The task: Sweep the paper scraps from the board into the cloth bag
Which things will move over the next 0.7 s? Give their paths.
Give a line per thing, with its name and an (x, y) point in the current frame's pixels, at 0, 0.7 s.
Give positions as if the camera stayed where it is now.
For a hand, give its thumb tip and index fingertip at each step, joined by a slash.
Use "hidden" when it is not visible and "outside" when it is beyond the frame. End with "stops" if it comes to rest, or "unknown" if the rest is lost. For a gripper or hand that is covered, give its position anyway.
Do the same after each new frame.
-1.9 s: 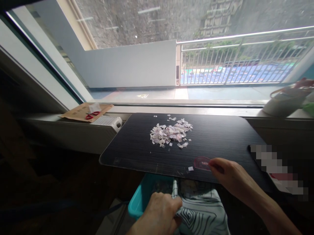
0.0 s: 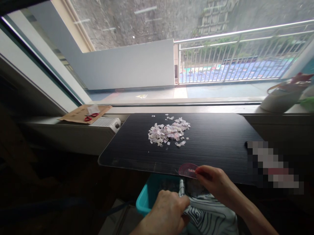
pink transparent protractor: (188, 170) (192, 152)
teal plastic bin: (160, 196) (153, 196)
patterned cloth bag: (206, 210) (189, 209)
left hand: (187, 221)/(185, 215) (166, 224)/(170, 210)
right hand: (197, 174)/(195, 178) (199, 156)/(197, 155)

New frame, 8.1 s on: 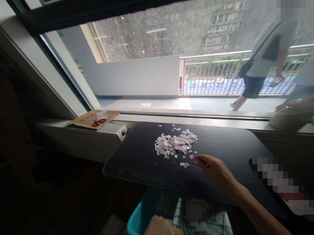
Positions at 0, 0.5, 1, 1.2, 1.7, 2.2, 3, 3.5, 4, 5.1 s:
pink transparent protractor: (193, 161) (195, 164) (194, 166) (194, 168) (186, 167) (186, 172) (192, 173) (189, 170) (182, 180) (197, 176)
teal plastic bin: hidden hidden (148, 216) (148, 216) (149, 216) (140, 215) (144, 216) (155, 217) (156, 217) (161, 216)
patterned cloth bag: hidden hidden (197, 223) (198, 223) (200, 224) (189, 225) (194, 227) (206, 229) (207, 230) (212, 231)
right hand: (200, 160)/(195, 160) (203, 164)/(198, 165) (201, 166)/(196, 166) (201, 168)/(196, 168) (192, 167)/(187, 167) (193, 173)/(188, 173) (199, 174)/(195, 174) (194, 169)/(190, 169) (189, 177)/(186, 179) (203, 177)/(200, 176)

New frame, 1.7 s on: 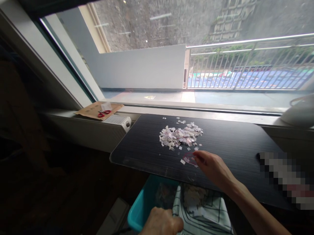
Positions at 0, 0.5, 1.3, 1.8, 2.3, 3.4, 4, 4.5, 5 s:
pink transparent protractor: (190, 158) (190, 163) (197, 164) (193, 161) (186, 170) (201, 167) (191, 175) (180, 138) (184, 145)
teal plastic bin: (154, 200) (145, 200) (149, 200) (159, 202) (160, 201) (165, 201) (164, 201) (144, 198) (144, 198)
patterned cloth bag: (202, 210) (192, 211) (197, 213) (208, 215) (210, 216) (215, 217) (215, 216) (188, 203) (189, 203)
left hand: outside (164, 234)/outside outside outside outside outside outside (173, 233)/(162, 227) outside/(162, 230)
right hand: (196, 158)/(191, 158) (198, 164)/(193, 164) (203, 165)/(199, 165) (198, 160)/(194, 160) (194, 168)/(190, 169) (207, 168)/(204, 167) (198, 175)/(195, 174) (185, 140)/(181, 138) (189, 147)/(185, 146)

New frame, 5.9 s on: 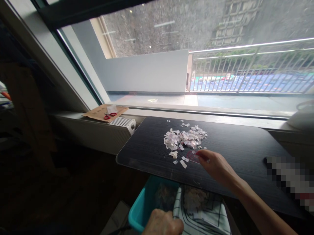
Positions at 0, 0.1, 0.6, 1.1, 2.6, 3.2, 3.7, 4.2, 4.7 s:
pink transparent protractor: (193, 157) (192, 158) (187, 166) (187, 167) (184, 160) (178, 169) (195, 159) (194, 160) (197, 160)
teal plastic bin: (155, 201) (154, 201) (158, 202) (159, 202) (162, 200) (163, 200) (163, 200) (161, 200) (160, 200)
patterned cloth bag: (201, 211) (202, 211) (205, 214) (207, 215) (210, 215) (210, 214) (209, 213) (208, 214) (207, 216)
left hand: outside outside outside outside outside/(183, 234) outside/(185, 234) outside outside/(182, 234) outside/(182, 234)
right hand: (199, 158)/(195, 158) (198, 159)/(194, 160) (194, 166)/(189, 167) (194, 167)/(189, 167) (193, 161)/(188, 160) (185, 169)/(180, 170) (201, 159)/(198, 158) (200, 160)/(196, 159) (206, 162)/(201, 162)

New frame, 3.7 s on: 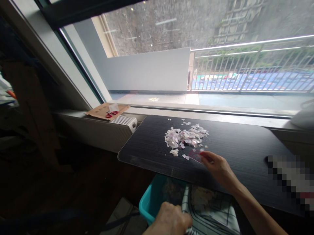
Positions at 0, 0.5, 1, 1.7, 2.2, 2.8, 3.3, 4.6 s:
pink transparent protractor: (195, 157) (195, 158) (198, 158) (205, 165) (205, 164) (203, 175) (207, 165) (203, 170)
teal plastic bin: (163, 196) (162, 196) (161, 196) (160, 197) (159, 196) (153, 197) (156, 197) (171, 198)
patterned cloth bag: (210, 210) (208, 211) (207, 212) (207, 215) (207, 215) (199, 215) (202, 215) (223, 220)
left hand: (183, 232)/(184, 230) outside/(183, 229) outside/(182, 229) outside/(181, 230) outside/(181, 233) (175, 233)/(175, 233) outside/(178, 234) outside/(195, 234)
right hand: (202, 157)/(199, 156) (201, 158)/(197, 157) (207, 160)/(202, 160) (211, 165)/(207, 165) (212, 165)/(207, 166) (211, 173)/(207, 175) (215, 166)/(211, 167) (210, 174)/(207, 175)

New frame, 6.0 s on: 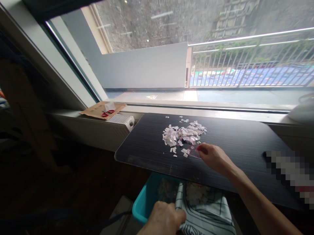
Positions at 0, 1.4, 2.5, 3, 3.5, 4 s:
pink transparent protractor: (194, 151) (202, 160) (202, 167) (203, 168) (203, 168) (204, 173)
patterned cloth bag: (204, 208) (202, 210) (201, 212) stops
right hand: (201, 151)/(199, 153) (211, 160)/(210, 164) (208, 167)/(207, 172) (211, 168)/(211, 175) (211, 168)/(210, 173) (213, 175)/(211, 179)

